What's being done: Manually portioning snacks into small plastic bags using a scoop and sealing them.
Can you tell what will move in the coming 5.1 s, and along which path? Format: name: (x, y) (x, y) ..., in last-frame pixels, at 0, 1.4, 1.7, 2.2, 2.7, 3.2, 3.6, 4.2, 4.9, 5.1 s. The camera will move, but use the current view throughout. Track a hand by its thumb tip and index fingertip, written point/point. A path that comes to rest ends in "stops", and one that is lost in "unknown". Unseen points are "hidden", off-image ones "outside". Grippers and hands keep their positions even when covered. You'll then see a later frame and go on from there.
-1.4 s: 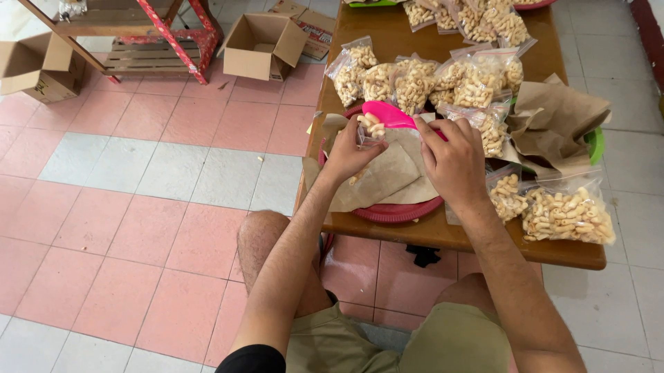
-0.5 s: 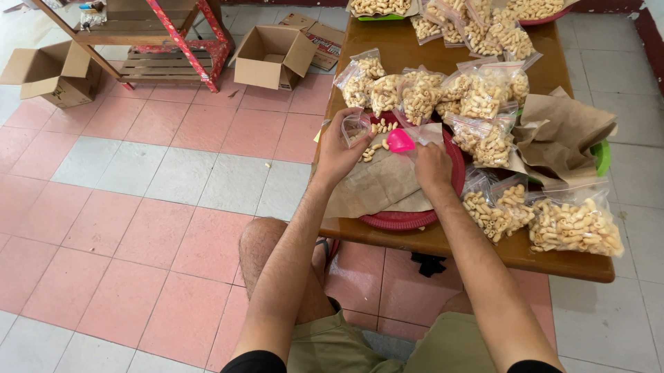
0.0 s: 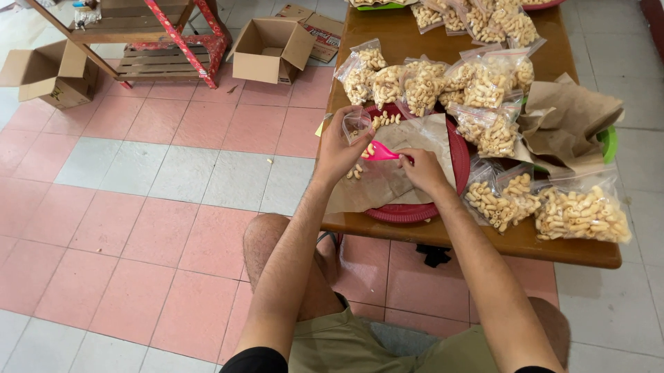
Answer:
pink plastic scoop: (382, 153) (369, 163) (378, 140) (413, 87) (437, 123) (397, 126) (372, 165) (404, 132) (433, 103) (422, 150)
small clear zip bag of snacks: (358, 126) (347, 128) (347, 130) (380, 115) (377, 119) (361, 109) (359, 110) (362, 114) (386, 122) (378, 117)
left hand: (372, 135)/(360, 108) (364, 134)/(347, 110) (365, 136)/(347, 111) (399, 126)/(386, 98) (391, 120)/(391, 101) (373, 98)/(362, 79) (372, 102)/(363, 82) (376, 117)/(366, 94) (397, 128)/(401, 107) (386, 117)/(391, 90)
right hand: (401, 160)/(391, 157) (385, 162)/(382, 166) (394, 149)/(390, 147) (447, 98)/(437, 89) (462, 134)/(456, 133) (414, 147)/(409, 137) (398, 163)/(381, 160) (435, 139)/(421, 136) (465, 119)/(452, 109) (445, 156)/(439, 154)

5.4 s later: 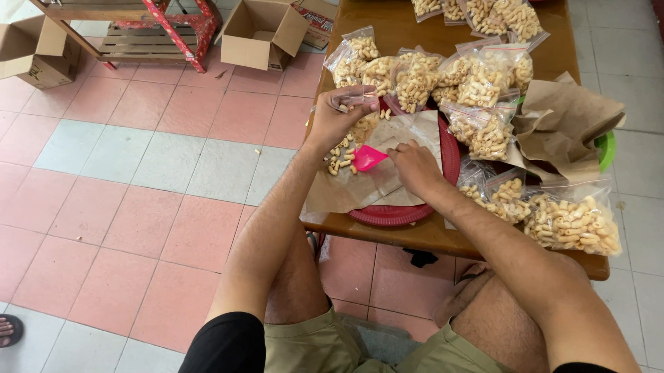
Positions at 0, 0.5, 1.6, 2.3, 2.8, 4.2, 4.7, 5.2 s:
pink plastic scoop: (370, 157) (353, 177) (410, 90) (424, 150) (416, 173) stops
small clear zip bag of snacks: (359, 114) (353, 113) (382, 131) (382, 129) (398, 146) (397, 128) stops
left hand: (380, 110)/(376, 89) (370, 107)/(364, 81) (398, 138)/(397, 104) (392, 133)/(397, 96) (407, 137)/(426, 98) (411, 134)/(417, 111) (411, 137)/(410, 110) (406, 139)/(405, 105)
right hand: (395, 164)/(389, 159) (385, 173)/(374, 175) (454, 107)/(441, 88) (457, 153)/(446, 150) (392, 178)/(386, 162) (394, 154)/(391, 149) (398, 150)/(396, 142) (401, 144)/(399, 141)

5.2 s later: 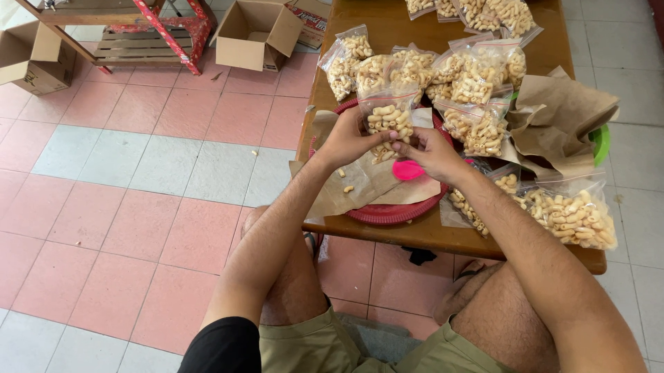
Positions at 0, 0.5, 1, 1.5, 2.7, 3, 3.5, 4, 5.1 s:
pink plastic scoop: (410, 170) (413, 167) (381, 129) (342, 165) (409, 79) (409, 149) (368, 136) (351, 153) (396, 199)
small clear zip bag of snacks: (390, 121) (345, 109) (320, 112) (312, 112) (359, 134) (346, 113) (340, 112) (342, 117) (343, 121)
left hand: (398, 137)/(395, 102) (362, 120)/(359, 92) (333, 107)/(330, 87) (328, 112)/(322, 92) (375, 125)/(382, 119) (367, 112)/(364, 101) (360, 114)/(353, 101) (362, 117)/(356, 102) (362, 117)/(362, 108)
right hand: (393, 142)/(391, 139) (436, 167)/(428, 156) (395, 137)/(397, 136) (361, 163)/(356, 166) (447, 93)/(435, 77) (434, 155)/(427, 151) (392, 151)/(385, 141) (379, 149)/(366, 148) (421, 182)/(416, 188)

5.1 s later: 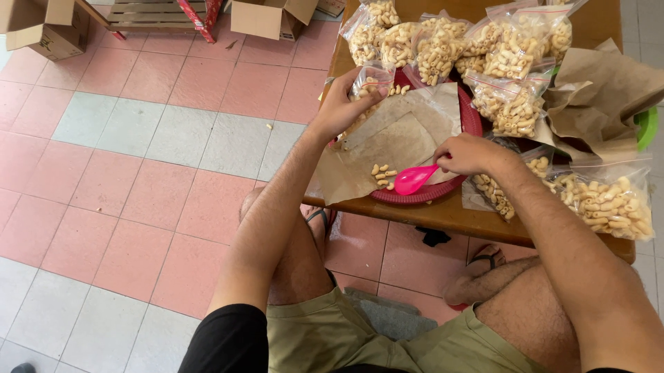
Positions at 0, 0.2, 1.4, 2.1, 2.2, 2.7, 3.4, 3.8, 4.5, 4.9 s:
pink plastic scoop: (415, 179) (408, 171) (412, 110) (444, 74) (435, 117) (382, 169) (424, 72) (442, 77) (397, 98) (386, 99)
small clear zip bag of snacks: (367, 93) (367, 93) (370, 93) (380, 98) (375, 96) (368, 98) (372, 98) (375, 96) (362, 83) (358, 83)
left hand: (388, 90)/(387, 79) (387, 89)/(388, 78) (393, 103)/(385, 85) (403, 105)/(397, 90) (401, 97)/(392, 82) (388, 94)/(386, 78) (391, 111)/(382, 88) (395, 101)/(389, 80) (378, 74)/(375, 64) (373, 70)/(370, 63)
right hand: (443, 162)/(437, 168) (436, 155)/(428, 157) (454, 120)/(437, 114) (481, 90)/(471, 78) (467, 124)/(459, 120) (408, 162)/(398, 157) (466, 94)/(453, 77) (478, 92)/(468, 81) (419, 109)/(414, 111) (410, 111)/(402, 99)

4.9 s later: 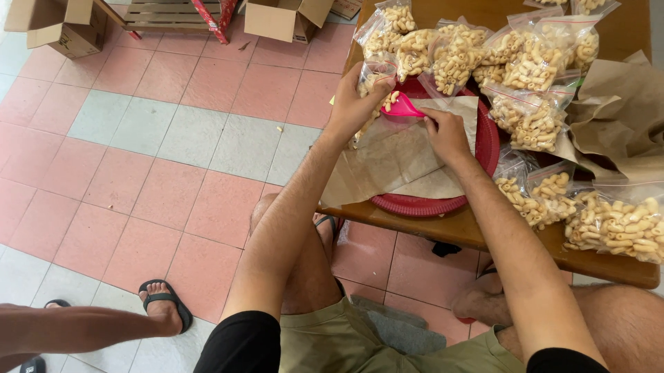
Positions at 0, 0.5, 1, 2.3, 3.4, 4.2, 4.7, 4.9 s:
pink plastic scoop: (402, 107) (439, 65) (446, 64) (403, 112) (442, 117) (443, 105) (430, 97) (438, 77)
small clear zip bag of snacks: (375, 91) (384, 95) (402, 102) (371, 90) (377, 90) (378, 92) (379, 98) (379, 103)
left hand: (391, 79)/(387, 72) (404, 99)/(390, 88) (427, 113)/(421, 88) (372, 59)/(374, 62) (382, 62)/(385, 64) (383, 64)/(386, 66) (389, 73)/(390, 76) (400, 92)/(393, 78)
right hand: (426, 119)/(418, 106) (478, 85)/(464, 73) (490, 90)/(477, 73) (423, 117)/(415, 111) (472, 123)/(462, 118) (470, 116)/(461, 103) (461, 118)/(448, 97) (477, 104)/(461, 90)

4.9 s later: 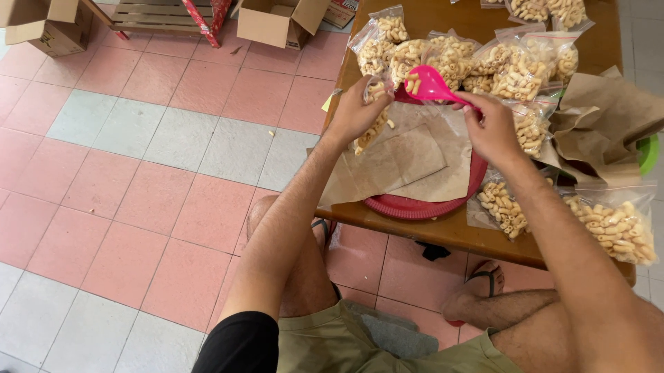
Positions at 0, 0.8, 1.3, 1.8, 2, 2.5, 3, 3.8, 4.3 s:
pink plastic scoop: (431, 86) (422, 86) (434, 115) (375, 129) (362, 145) (366, 139) (423, 100) (466, 143) (541, 194)
small clear zip bag of snacks: (375, 109) (384, 114) (371, 94) (366, 94) (367, 95) (371, 97) (375, 98) (394, 122) (420, 137)
left hand: (395, 98)/(387, 86) (411, 118)/(400, 94) (389, 88)/(386, 78) (381, 86)/(387, 76) (382, 87)/(386, 76) (388, 89)/(386, 78) (391, 104)/(378, 82) (413, 112)/(420, 95) (437, 134)/(437, 98)
right hand: (467, 112)/(452, 98) (462, 109)/(443, 91) (457, 124)/(452, 127) (411, 134)/(401, 125) (403, 150)/(392, 140) (394, 145)/(383, 134) (461, 116)/(446, 105) (488, 143)/(478, 135) (415, 171)/(418, 127)

